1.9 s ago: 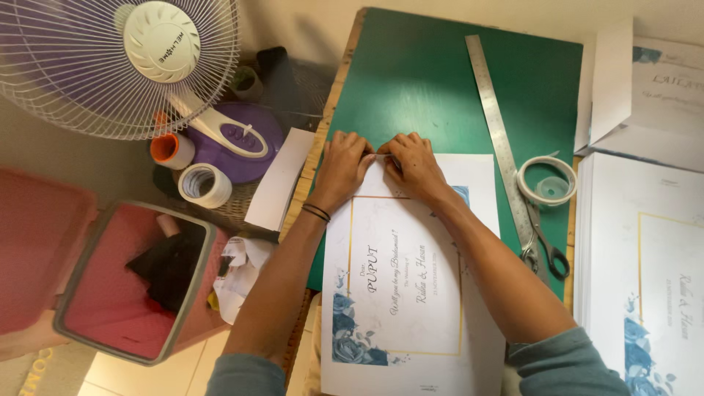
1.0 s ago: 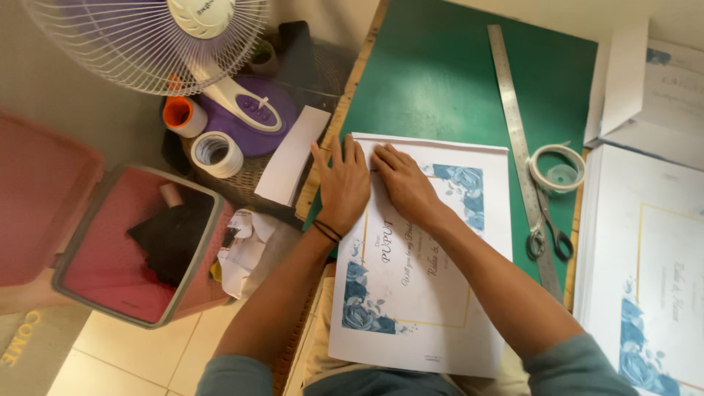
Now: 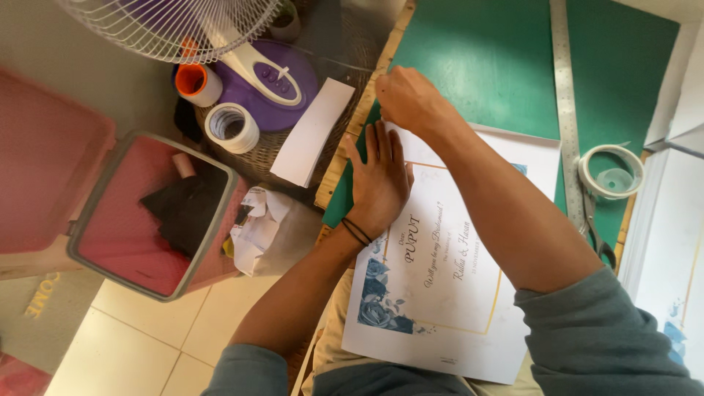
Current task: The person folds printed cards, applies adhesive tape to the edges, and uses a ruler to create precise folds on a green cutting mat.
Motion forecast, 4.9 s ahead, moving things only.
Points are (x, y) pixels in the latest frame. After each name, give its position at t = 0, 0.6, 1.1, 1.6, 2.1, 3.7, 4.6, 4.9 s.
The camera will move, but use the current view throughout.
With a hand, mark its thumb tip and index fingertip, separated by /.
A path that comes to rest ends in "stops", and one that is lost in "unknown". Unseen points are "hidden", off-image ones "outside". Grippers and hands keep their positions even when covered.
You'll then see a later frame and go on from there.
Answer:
left hand: (409, 163)/(390, 130) (416, 163)/(391, 130) (416, 164)/(389, 126) (416, 165)/(390, 130) (418, 166)/(392, 129) (419, 163)/(392, 128) (414, 150)/(413, 119) (410, 150)/(389, 116)

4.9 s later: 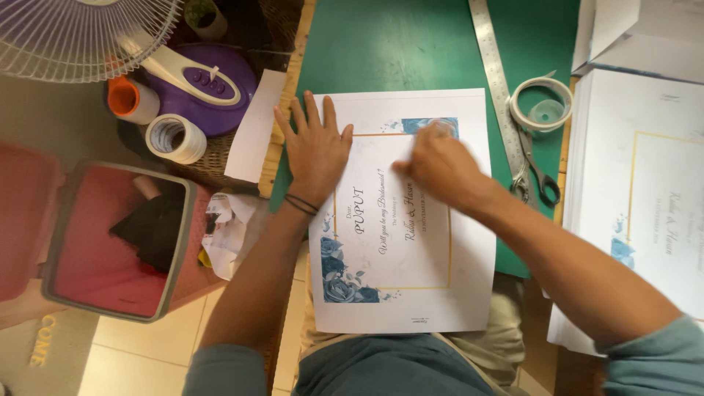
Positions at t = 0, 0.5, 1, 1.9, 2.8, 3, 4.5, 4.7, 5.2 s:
white floral card printed PUPUT: (401, 212) (403, 97) (390, 201) (410, 207) (407, 208) (407, 206) (406, 206) (409, 202) (401, 211)
left hand: (350, 126)/(323, 96) (294, 119)/(294, 92) (315, 125)/(310, 101) (361, 105)/(362, 96) (334, 141)/(311, 112) (341, 139)/(312, 115) (344, 140)/(317, 111) (350, 137)/(314, 111) (346, 137)/(317, 121)
right hand: (405, 158)/(433, 123) (406, 69)/(402, 52) (448, 168)/(450, 136) (372, 106)/(373, 101) (327, 101)/(326, 97) (319, 83)/(319, 80) (350, 101)/(350, 95) (487, 129)/(488, 117) (595, 185)/(622, 158)

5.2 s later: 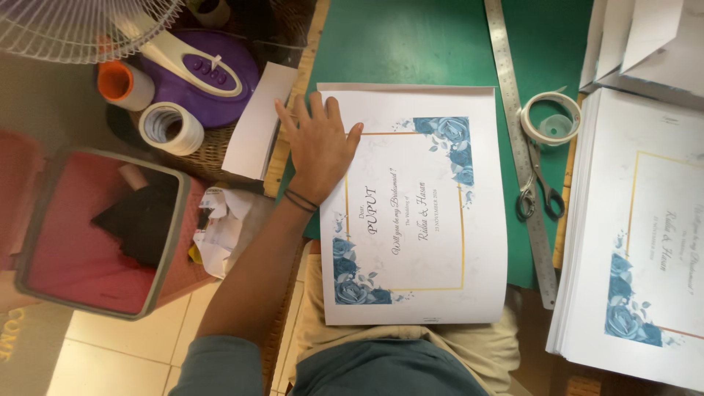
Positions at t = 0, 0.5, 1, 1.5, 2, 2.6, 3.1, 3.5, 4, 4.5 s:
white floral card printed PUPUT: (412, 206) (414, 212) (411, 196) (407, 194) (401, 134) (392, 138) stops
long steel ruler: (519, 141) (519, 141) (519, 141) (513, 136) (429, 138) (424, 124) (423, 129) (425, 129) stops
left hand: (360, 127)/(330, 110) (351, 117)/(338, 93) (368, 137)/(345, 100) (397, 282)/(432, 246) (404, 225)/(391, 157) (411, 69)/(395, 25) stops
right hand: (605, 186)/(635, 160) (386, 106)/(393, 96) (435, 159)/(464, 134) (532, 280)/(537, 234) (425, 287)/(434, 233) (413, 260)/(431, 231) (413, 260)/(427, 224) (413, 262)/(429, 221) (410, 261)/(432, 215) (408, 262)/(431, 216)

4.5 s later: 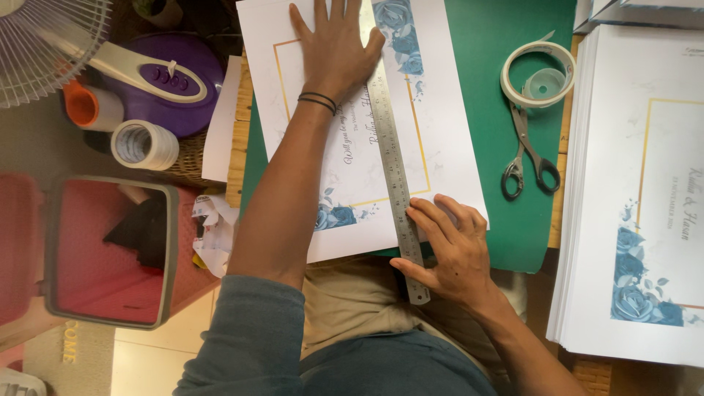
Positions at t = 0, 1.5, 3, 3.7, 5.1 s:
white floral card printed PUPUT: (365, 119) (369, 127) (364, 121) (347, 118) (336, 120)
long steel ruler: (387, 123) (402, 128) hidden (391, 143) (411, 133)
small clear round plastic disc: (544, 86) (544, 86) (544, 86) (569, 77) (477, 224)
left hand: (376, 35)/outside (398, 150)/(382, 72) (348, 106)/(332, 63) (408, 189)/(394, 107) (424, 197)/(404, 95)
right hand: (391, 263)/(413, 210) outside (450, 255)/(453, 234) (556, 76)/(574, 69) (468, 260)/(461, 235)

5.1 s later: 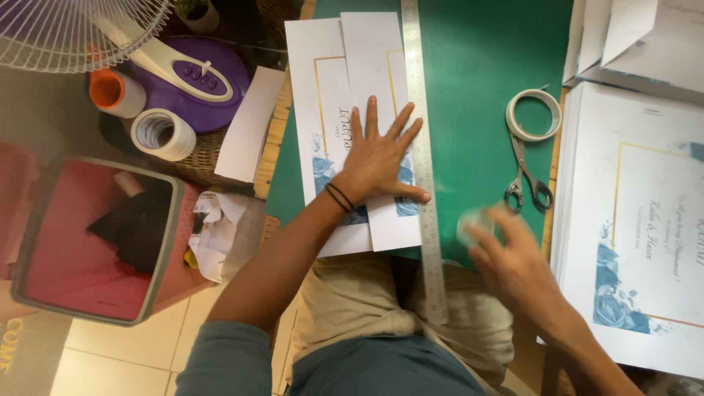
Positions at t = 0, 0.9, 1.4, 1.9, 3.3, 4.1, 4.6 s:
white floral card printed PUPUT: (357, 134) (500, 199) (399, 147) (358, 147) stops
long steel ruler: (422, 152) outside outside hidden (408, 137) (418, 138) (426, 141)
small clear round plastic disc: (476, 228) (487, 188) (492, 169) stops
left hand: (427, 208)/(417, 122) (430, 91)/(422, 60) (362, 79)/(319, 46) (360, 65)/(332, 25) (393, 69)/(375, 27) (391, 66)/(377, 26) (405, 141)/(386, 68)
right hand: (465, 261)/(460, 238) (463, 274)/(447, 251) (448, 286)/(447, 254) (455, 291)/(449, 237) (408, 258)/(420, 223) (403, 258)/(422, 213) (413, 243)/(422, 216)

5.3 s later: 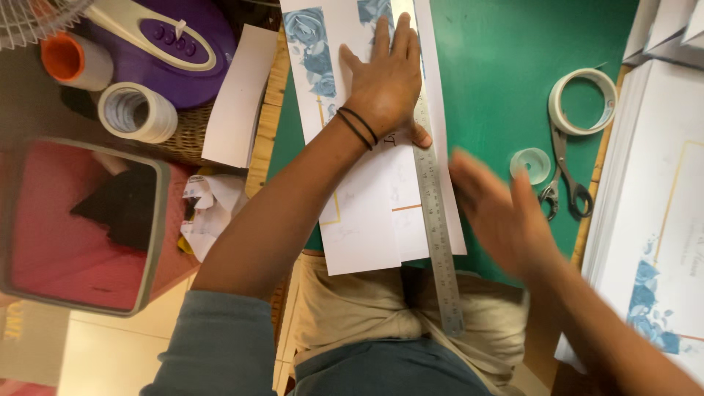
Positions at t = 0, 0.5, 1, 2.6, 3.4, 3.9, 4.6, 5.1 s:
white floral card printed PUPUT: (374, 132) (377, 127) (377, 118) (374, 122) (378, 114) (506, 169) outside hidden
long steel ruler: (427, 154) (428, 148) (444, 139) (424, 139) (475, 156) (583, 194) stops
small clear round plastic disc: (530, 165) (530, 165) (530, 165) hidden (561, 141) stops
left hand: (422, 154)/(406, 37) (426, 151)/(408, 32) (439, 131)/(414, 37) (425, 181)/(406, 72) (430, 264)/(421, 167) (465, 311)/(467, 275) (457, 223)/(458, 199) (450, 219)/(450, 198)
right hand: (520, 167)/(452, 158) (488, 70)/(442, 58) (483, 296)/(472, 279) unknown

